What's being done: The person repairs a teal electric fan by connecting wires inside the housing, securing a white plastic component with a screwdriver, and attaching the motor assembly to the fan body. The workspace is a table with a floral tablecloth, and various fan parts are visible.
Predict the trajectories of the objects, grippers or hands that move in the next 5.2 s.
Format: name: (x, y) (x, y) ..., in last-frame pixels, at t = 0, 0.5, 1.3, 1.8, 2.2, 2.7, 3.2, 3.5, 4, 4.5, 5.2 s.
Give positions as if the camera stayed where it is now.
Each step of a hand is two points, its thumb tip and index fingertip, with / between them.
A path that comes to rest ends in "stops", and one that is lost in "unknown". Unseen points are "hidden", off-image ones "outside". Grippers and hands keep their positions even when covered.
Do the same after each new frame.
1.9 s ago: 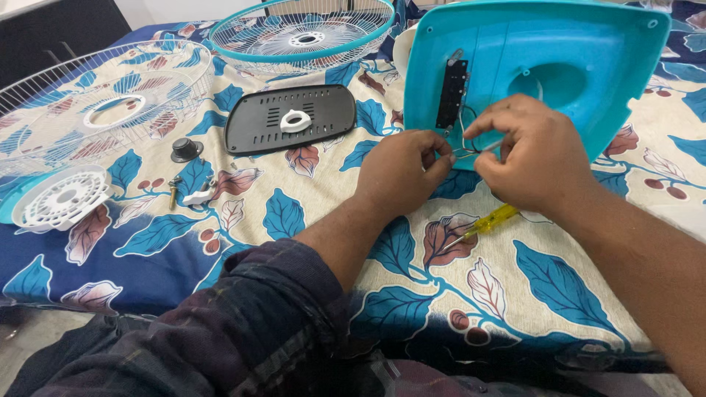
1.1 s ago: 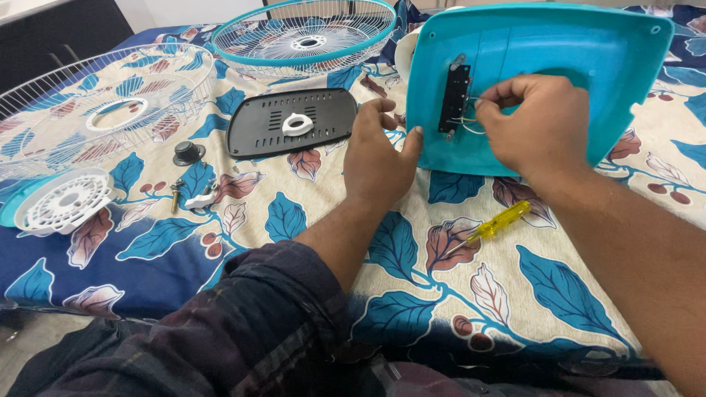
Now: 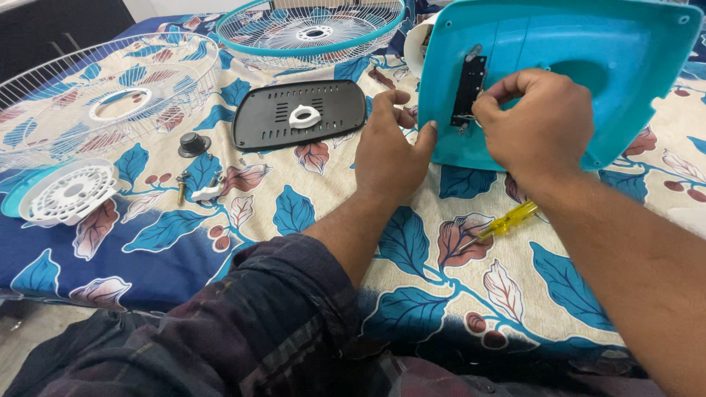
bundle of thin coloured wires: (474, 117) (473, 118) (476, 122) (483, 138) (478, 136) (479, 135) (479, 139) (473, 139) (471, 140) (486, 131) (484, 124)
left hand: (430, 126)/(401, 97) (431, 126)/(401, 96) (452, 139)/(437, 118) (437, 132)/(430, 111) (460, 135)/(458, 111) (453, 126)/(450, 128) (464, 128)/(460, 140) (461, 138)/(451, 146) (478, 178)/(458, 180) (471, 196)/(456, 192) (477, 202)/(450, 188)
right hand: (483, 100)/(492, 97) (484, 99)/(492, 100) (477, 134)/(493, 136) (485, 117)/(496, 114) (472, 147)/(478, 133) (487, 154)/(501, 100) (493, 140)/(481, 126) (476, 157)/(472, 144) (479, 158)/(472, 151) (501, 125)/(500, 126) (494, 112)/(495, 98)

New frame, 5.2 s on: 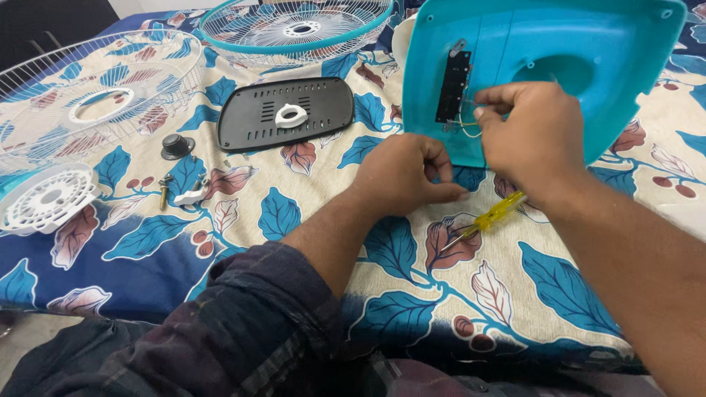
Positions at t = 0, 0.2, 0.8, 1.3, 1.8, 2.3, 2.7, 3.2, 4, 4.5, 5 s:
left hand: (464, 201)/(437, 188) (453, 129)/(413, 147) (413, 122)/(397, 120) stops
right hand: (479, 111)/(479, 97) (477, 100)/(480, 98) (457, 101)/(467, 109) (457, 100)/(468, 107) (452, 104)/(471, 105) (464, 107)/(479, 95) (464, 103)/(486, 88) (455, 104)/(483, 81) (458, 104)/(466, 96) (457, 110)/(463, 86) (461, 112)/(487, 86)

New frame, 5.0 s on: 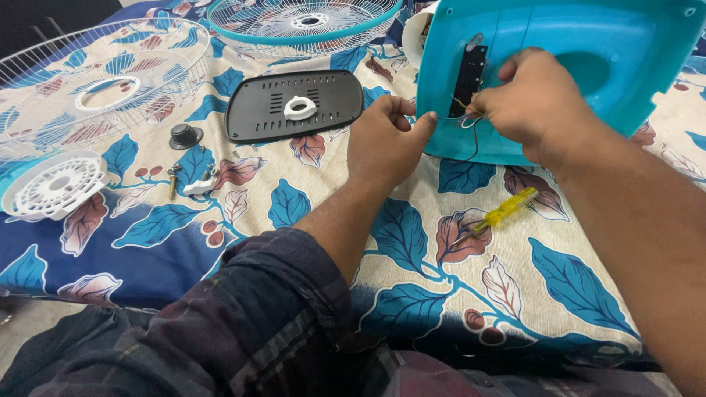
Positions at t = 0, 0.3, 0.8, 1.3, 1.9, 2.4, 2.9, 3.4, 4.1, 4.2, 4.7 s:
bundle of thin coloured wires: (471, 119) (471, 121) (472, 125) (471, 120) (469, 121) (469, 123) (478, 122) (484, 135) stops
left hand: (433, 118)/(413, 116) (433, 118)/(411, 116) (431, 118)/(411, 116) (432, 119)/(411, 117) (431, 119)/(410, 118) (431, 119)/(411, 118) (432, 119)/(412, 117) (448, 118)/(435, 113) (468, 143)/(466, 139) (466, 145)/(463, 142) (471, 133)/(464, 136)
right hand: (477, 107)/(504, 82) (475, 107)/(496, 91) (481, 112)/(484, 102) (476, 99)/(485, 95) (466, 103)/(472, 92) (465, 102)/(475, 96) (489, 105)/(482, 86) (513, 114)/(520, 109) (490, 153)/(492, 137) (489, 152)/(492, 135) (482, 149)/(492, 141)

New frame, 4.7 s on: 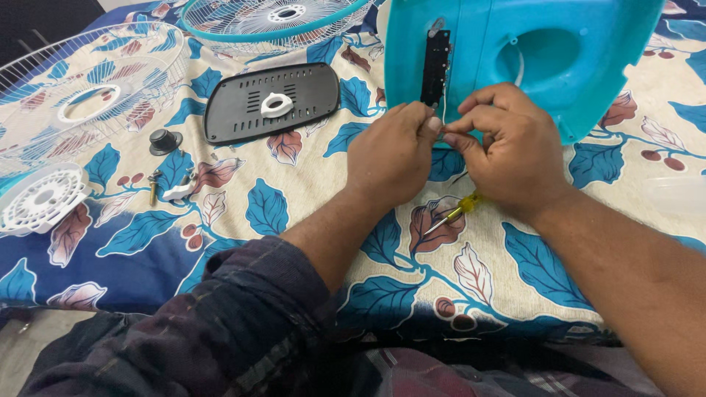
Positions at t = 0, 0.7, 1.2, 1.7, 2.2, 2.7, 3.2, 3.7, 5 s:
bundle of thin coloured wires: (445, 128) (446, 125) (443, 122) (446, 115) (449, 111) (445, 109) (445, 110) (444, 109) (440, 107)
left hand: (433, 123)/(429, 126) (447, 125)/(439, 125) (436, 115)/(431, 124) (421, 92)/(415, 132) (382, 75)/(379, 120) stops
right hand: (445, 138)/(455, 129) (445, 137)/(452, 125) (452, 136)/(454, 122) (456, 117)/(459, 112) (449, 95)/(456, 95) (445, 90)/(450, 90) (448, 90)/(453, 92) (446, 87)/(449, 90) (443, 84)/(459, 82)

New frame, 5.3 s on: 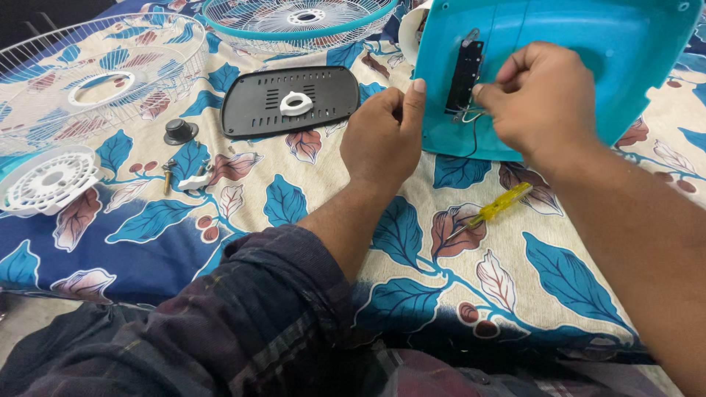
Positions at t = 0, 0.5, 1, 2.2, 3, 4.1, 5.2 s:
left hand: (419, 82)/(406, 125) (420, 84)/(404, 126) (420, 82)/(405, 126) (465, 132)/(454, 119) (451, 131)/(442, 115) (451, 124)/(444, 122) (457, 111)/(453, 117)
right hand: (480, 94)/(503, 89) (474, 97)/(486, 74) (477, 89)/(481, 85) (518, 113)/(524, 99) (485, 130)/(489, 108) (486, 87)/(494, 79) (468, 118)/(475, 116)

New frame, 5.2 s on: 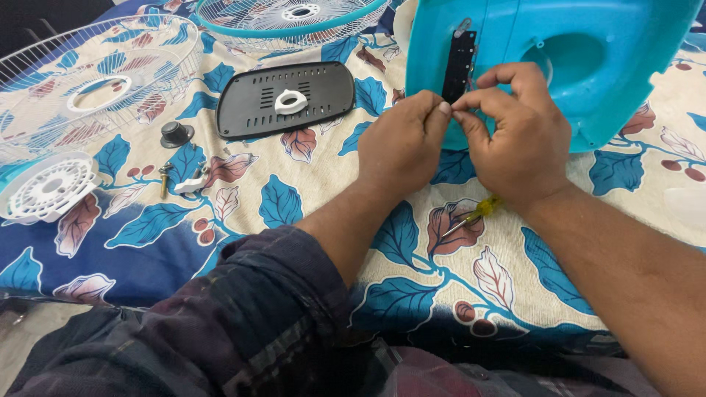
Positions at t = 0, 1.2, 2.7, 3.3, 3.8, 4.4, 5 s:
left hand: (446, 108)/(443, 114) (431, 96)/(428, 126) (425, 92)/(419, 101) (423, 93)/(417, 102) (422, 94)/(416, 103) (420, 95)/(413, 104) (425, 100)/(415, 106)
right hand: (457, 114)/(465, 112) (460, 113)/(465, 110) (467, 83)/(478, 94) (471, 78)/(475, 89) (468, 78)/(474, 87) (461, 77)/(477, 85) (456, 85)/(478, 75)

